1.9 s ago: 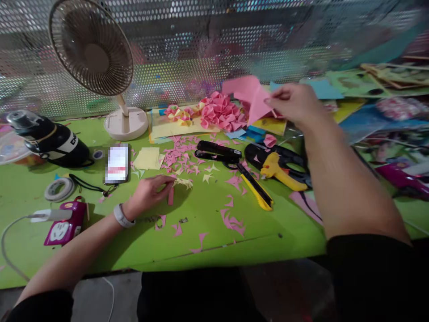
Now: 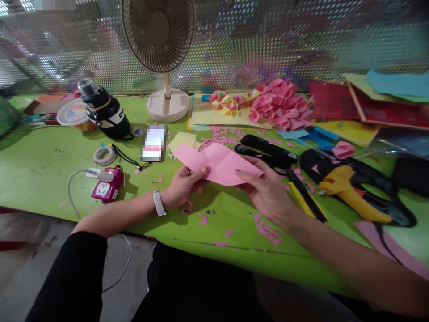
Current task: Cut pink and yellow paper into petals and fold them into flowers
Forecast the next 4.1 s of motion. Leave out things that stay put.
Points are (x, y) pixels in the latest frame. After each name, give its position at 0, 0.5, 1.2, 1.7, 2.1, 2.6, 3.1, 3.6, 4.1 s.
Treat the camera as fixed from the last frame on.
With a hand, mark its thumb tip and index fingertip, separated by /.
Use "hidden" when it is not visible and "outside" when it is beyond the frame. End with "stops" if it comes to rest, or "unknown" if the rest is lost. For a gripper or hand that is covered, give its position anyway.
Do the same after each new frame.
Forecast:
pink paper sheet: (218, 165) (211, 170) (206, 172) (198, 158) (203, 166) (208, 166) (212, 170) (244, 169) (216, 169)
left hand: (212, 170)/(207, 173) (204, 162)/(203, 171) (204, 161)/(202, 164) (199, 151)/(197, 149) (208, 163)/(205, 160) (215, 173)/(212, 172) (218, 181)/(215, 176) (211, 170)/(213, 168) (214, 175)/(212, 166)
right hand: (235, 172)/(234, 159) (229, 184)/(218, 172) (227, 189)/(215, 176) (244, 193)/(232, 180) (222, 189)/(219, 194) (225, 182)/(222, 187) (230, 189)/(226, 192) (252, 183)/(249, 184) (251, 198)/(246, 200)

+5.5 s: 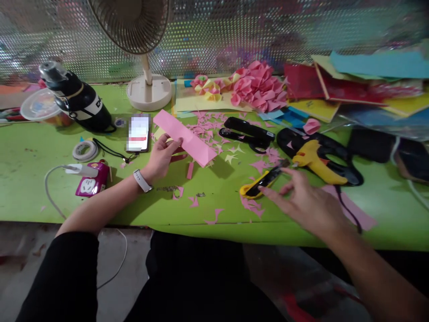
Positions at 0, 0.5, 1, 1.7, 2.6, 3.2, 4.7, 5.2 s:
pink paper sheet: (186, 139) (196, 149) (199, 154) (198, 152) (208, 142) (212, 150) (221, 156) (221, 156)
yellow utility knife: (262, 182) (271, 191) (270, 186) (267, 179) (286, 199) (285, 196) (278, 194) (283, 194)
left hand: (184, 140)/(180, 135) (194, 151)/(191, 145) (198, 157)/(194, 150) (198, 159)/(193, 147) (207, 149)/(200, 138) (217, 157)/(213, 150) (226, 201)/(229, 168) (226, 204)/(228, 169)
right hand: (263, 186)/(281, 170) (263, 196)/(265, 190) unknown

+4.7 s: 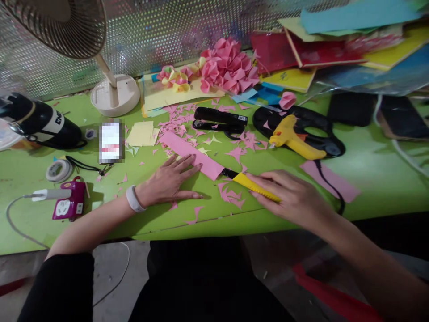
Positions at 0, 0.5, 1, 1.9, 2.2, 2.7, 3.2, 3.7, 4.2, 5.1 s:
yellow utility knife: (251, 184) (258, 182) (260, 180) (249, 177) (250, 176) (248, 173) (235, 168) (229, 164) (224, 159) (226, 152)
right hand: (257, 189)/(244, 176) (260, 188)/(248, 174) (263, 187)/(252, 175) (256, 183)/(243, 170) (256, 183)/(246, 172) (253, 180)/(241, 168) (247, 178)/(234, 165) (242, 177)/(230, 162) (236, 172)/(226, 158) (236, 166)/(228, 151)

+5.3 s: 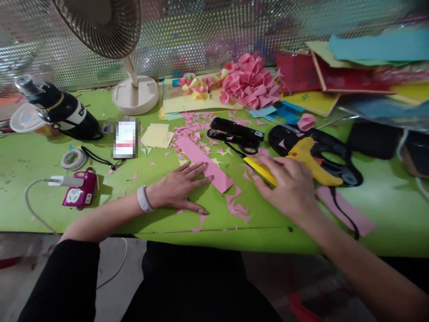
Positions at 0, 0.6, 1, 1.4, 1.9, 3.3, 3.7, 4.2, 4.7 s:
pink paper sheet: (204, 164) (199, 157) (198, 161) (195, 160) (192, 163) (197, 161) (201, 168) (203, 169) (190, 146)
yellow utility knife: (255, 167) (249, 179) stops
left hand: (205, 218)/(214, 177) (194, 167)/(198, 150) (186, 150)/(189, 155) (193, 155)/(197, 163) (191, 156)/(196, 154) (196, 165)/(196, 172) (200, 170)/(200, 176) (207, 186)/(204, 185) (199, 168)/(199, 162)
right hand: (252, 177)/(253, 156) (222, 183)/(214, 179) (221, 183)/(213, 183) (210, 185)/(199, 183) (208, 173)/(194, 171) (203, 154)/(208, 152) (203, 153)/(206, 159) (204, 153)/(208, 159) (196, 161)/(207, 174)

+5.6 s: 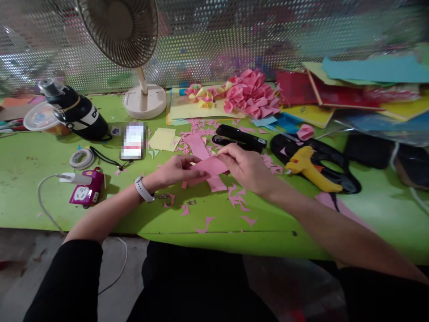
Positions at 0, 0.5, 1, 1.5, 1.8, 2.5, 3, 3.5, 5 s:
pink paper sheet: (208, 168) (202, 178) (191, 165) (189, 162) (190, 165) (193, 168) (198, 175) (207, 178) (204, 189)
yellow utility knife: (267, 177) (267, 177) (255, 170) (250, 167) (249, 168) (248, 166) (241, 169) (264, 151) (253, 139)
pink paper strip: (204, 161) (204, 161) (204, 161) (204, 161) (204, 161) (204, 161) (204, 161) (204, 161) (234, 146)
left hand: (209, 175)/(206, 171) (210, 171)/(199, 179) (197, 155)/(195, 163) (194, 153)/(194, 160) (196, 155)/(194, 163) (202, 161)/(195, 172) (207, 167)/(197, 177) (216, 177)/(199, 181) (183, 154)/(177, 157)
right hand: (215, 157)/(218, 163) (223, 171)/(216, 166) (253, 178)/(257, 169) (251, 173)/(251, 162) (251, 174)/(250, 162) (253, 173)/(253, 159) (247, 177)/(243, 164) (257, 160)/(264, 152) (237, 148)/(242, 150)

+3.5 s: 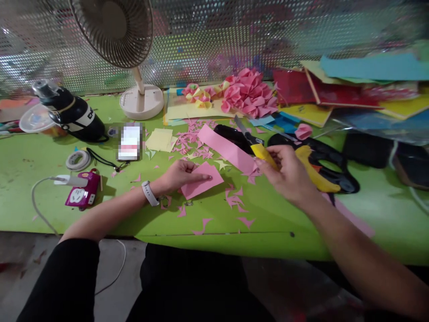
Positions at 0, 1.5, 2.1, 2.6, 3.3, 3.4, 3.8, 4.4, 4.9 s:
pink paper sheet: (202, 180) (199, 191) stops
yellow utility knife: (260, 151) (249, 140) (242, 140) (232, 150) (248, 149) (234, 158) (234, 150) (231, 149) (242, 142)
pink paper strip: (227, 149) (231, 146) (198, 140) (202, 144) (206, 157) (203, 152) (202, 145) (208, 155) (219, 171)
left hand: (212, 178)/(195, 183) (179, 155)/(173, 158) (203, 138)/(203, 141) (194, 129)/(196, 129) (205, 147)/(204, 148) (207, 148)/(207, 150) (200, 144)/(200, 144) (209, 154)/(209, 159) (220, 164)/(216, 174)
right hand: (254, 160)/(261, 152) (233, 149)/(239, 150) (224, 154)/(223, 150) (218, 162)/(218, 153) (223, 159)/(227, 157) (219, 164)/(220, 161) (214, 163)/(219, 158) (217, 155)/(224, 152) (219, 155)/(226, 145)

